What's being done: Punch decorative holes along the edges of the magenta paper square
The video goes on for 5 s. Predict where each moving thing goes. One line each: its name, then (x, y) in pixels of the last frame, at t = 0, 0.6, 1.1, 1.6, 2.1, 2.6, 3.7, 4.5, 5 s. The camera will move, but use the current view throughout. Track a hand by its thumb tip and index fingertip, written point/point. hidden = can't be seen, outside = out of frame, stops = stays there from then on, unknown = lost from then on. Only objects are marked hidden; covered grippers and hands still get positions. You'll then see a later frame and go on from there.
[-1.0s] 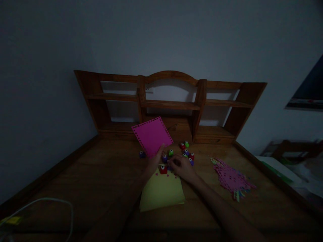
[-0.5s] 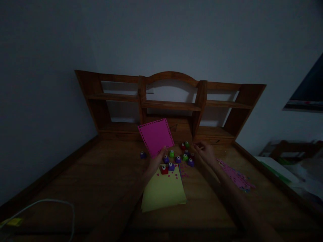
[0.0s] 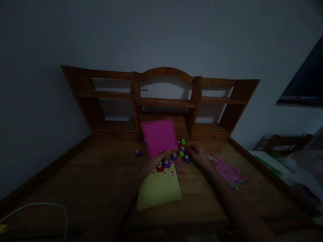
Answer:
magenta paper square: (160, 138) (162, 139) (162, 139) (148, 133) (135, 133) hidden (151, 135) stops
purple craft punch: (162, 157) (162, 157) (162, 157) (162, 157) (162, 157) (162, 157) (173, 146) (167, 149) (168, 148)
left hand: (167, 151)/(166, 148) (169, 155)/(166, 151) (168, 154)/(167, 151) (156, 142)/(158, 145) (150, 140)/(152, 142) unknown
right hand: (190, 149)/(188, 148) (188, 149)/(187, 150) (188, 149)/(187, 151) (188, 150)/(186, 150) (189, 149)/(186, 149) (179, 149)/(178, 148) (171, 150)/(172, 144) (166, 153)/(167, 148) (169, 149)/(168, 148)

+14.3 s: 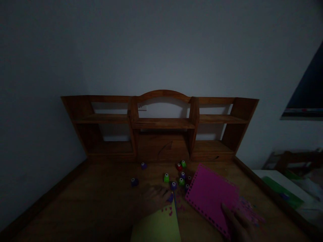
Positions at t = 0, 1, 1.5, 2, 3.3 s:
magenta paper square: (212, 198) (218, 193) (180, 191) (181, 187) (155, 211)
purple craft punch: (170, 198) (156, 171) stops
left hand: (169, 202)/(170, 194) (164, 197)/(175, 184) unknown
right hand: (222, 221)/(226, 211) (222, 217)/(218, 215) (199, 203)/(194, 196) (193, 198)/(189, 202) (164, 237)/(163, 238)

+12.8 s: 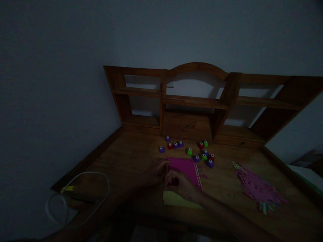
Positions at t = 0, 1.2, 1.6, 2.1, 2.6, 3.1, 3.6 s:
left hand: (164, 178)/(171, 164) (165, 182)/(172, 164) (166, 181)/(171, 165) (166, 182)/(171, 165) (165, 181)/(172, 165) (166, 181)/(172, 165) (167, 186)/(172, 165)

